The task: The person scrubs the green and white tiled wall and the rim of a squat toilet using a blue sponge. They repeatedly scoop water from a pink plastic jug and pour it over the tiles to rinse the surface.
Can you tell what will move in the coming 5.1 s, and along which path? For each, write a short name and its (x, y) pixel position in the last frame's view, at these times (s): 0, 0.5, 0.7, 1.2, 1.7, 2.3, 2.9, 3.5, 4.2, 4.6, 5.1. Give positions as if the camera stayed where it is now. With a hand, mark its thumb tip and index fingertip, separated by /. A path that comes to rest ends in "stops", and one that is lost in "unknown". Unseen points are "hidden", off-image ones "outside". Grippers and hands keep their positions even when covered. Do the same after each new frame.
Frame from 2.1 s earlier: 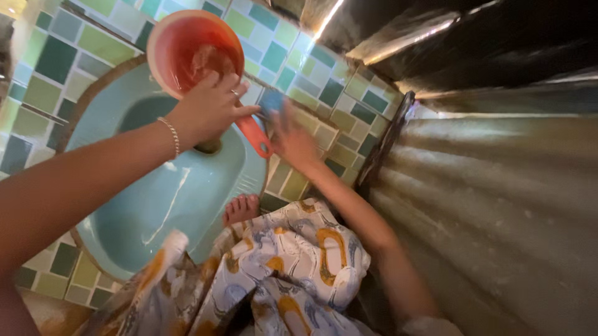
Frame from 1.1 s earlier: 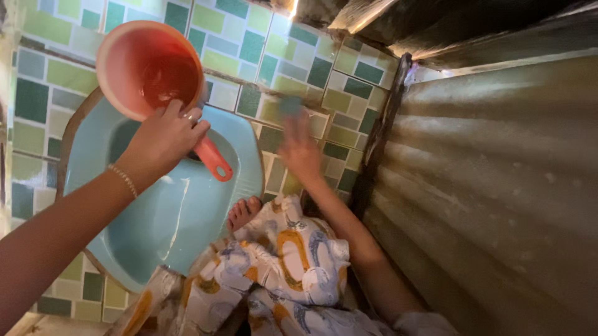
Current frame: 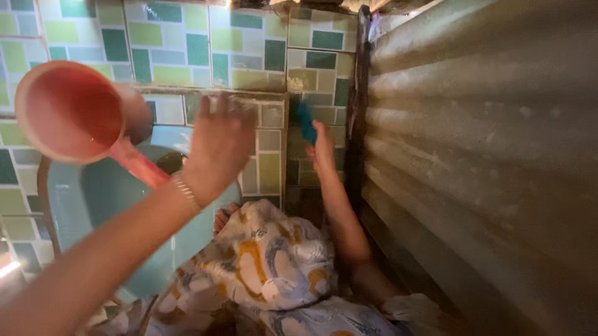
blue scrub brush: (306, 121) (289, 120) (289, 142) (287, 117) (285, 117) (287, 118) (290, 119) (288, 114) (290, 121) (285, 120) (287, 116)
left hand: (241, 130)/(239, 122) (269, 118)/(265, 99) (261, 123)/(261, 106) (257, 125)/(251, 108) (255, 125)/(250, 108) (257, 121)/(254, 104) stops
right hand: (314, 125)/(310, 126) (293, 121)/(289, 116) (297, 143)/(293, 150) (296, 127)/(295, 116) (289, 128)/(295, 113) (293, 132)/(296, 116) (292, 136)/(298, 119) (294, 132)/(298, 116) (295, 139)/(299, 121) (291, 133)/(296, 115) (286, 130)/(293, 113)

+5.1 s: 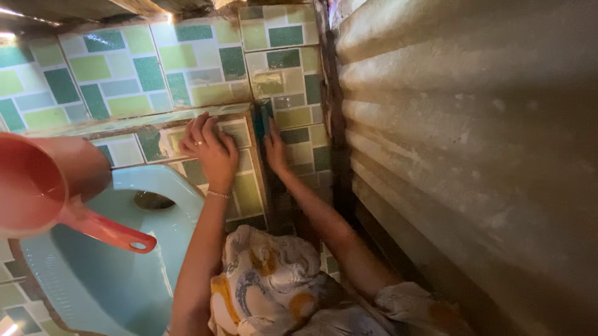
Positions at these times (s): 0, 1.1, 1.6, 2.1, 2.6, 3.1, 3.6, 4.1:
pink-orange plastic water dipper: (39, 183) (39, 183) (39, 183) (88, 179) (84, 176) (83, 172) (56, 203) (76, 233)
blue scrub brush: (263, 119) (294, 110) (98, 103) (163, 145) (76, 186) (73, 182) (23, 203) (196, 195)
left hand: (223, 134)/(214, 118) (209, 164)/(207, 138) (67, 239)/(42, 243) (128, 195)/(140, 200) (110, 209)/(112, 204) (103, 218)/(101, 209) (71, 251)/(75, 241) (88, 281)/(91, 271)
right hand: (264, 134)/(270, 116) (314, 119)/(299, 117) (126, 95)/(108, 102) (170, 144)/(168, 134) (93, 194)/(68, 172) (87, 194)/(67, 175) (33, 209)/(27, 187) (210, 203)/(199, 192)

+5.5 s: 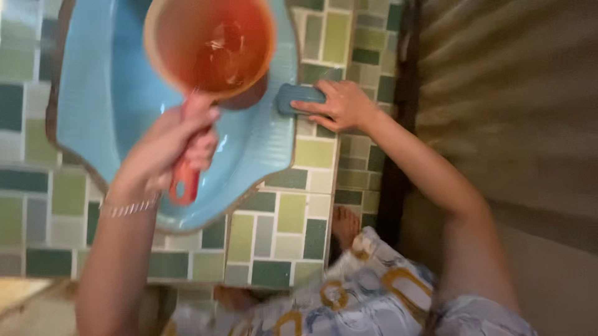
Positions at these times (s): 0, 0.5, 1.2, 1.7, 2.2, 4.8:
pink-orange plastic water dipper: (210, 45) (169, 71) (137, 47) (132, 42) (142, 53) (125, 57)
blue scrub brush: (301, 99) (271, 26) (253, 58) (240, 18) outside hidden
left hand: (211, 114)/(202, 121) (186, 135)/(183, 141) (178, 130)/(183, 135) (174, 124)/(181, 127) (179, 129)/(187, 132) (165, 128)/(173, 131)
right hand: (311, 113)/(295, 102) (278, 50)/(265, 27) (258, 76)/(239, 51) (245, 35)/(238, 8) outside unknown

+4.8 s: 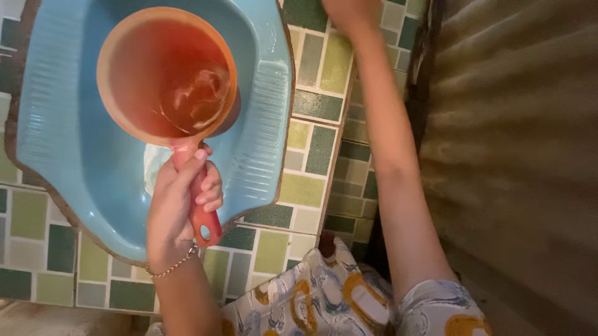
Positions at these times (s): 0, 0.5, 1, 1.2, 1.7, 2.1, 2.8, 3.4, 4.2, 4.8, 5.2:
pink-orange plastic water dipper: (168, 80) (184, 71) (179, 69) (188, 70) (228, 86) (253, 104) (272, 104) stops
blue scrub brush: hidden (312, 80) (290, 106) (331, 23) (319, 56) (335, 76) (358, 106) (354, 91) (360, 62) (367, 47) (344, 69)
left hand: (200, 152)/(206, 155) (211, 146)/(216, 147) (207, 148)/(213, 149) (218, 152)/(221, 154) (241, 165)/(232, 169) (249, 172)/(241, 173) (280, 193)/(246, 171) (354, 164)/(359, 137) (345, 162)/(353, 132) (345, 164)/(353, 133) (339, 161)/(344, 129)

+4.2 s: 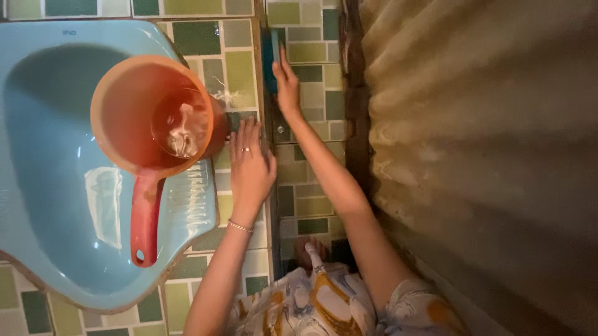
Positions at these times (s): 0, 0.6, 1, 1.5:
blue scrub brush: (274, 58) (272, 42) (266, 70) (265, 63)
left hand: (268, 152)/(257, 122) (269, 154)/(257, 123) (262, 153)/(247, 123) (261, 157)/(246, 128)
right hand: (277, 67)/(283, 51) (279, 56)/(285, 35) (269, 64)/(274, 49) (266, 67)/(271, 55)

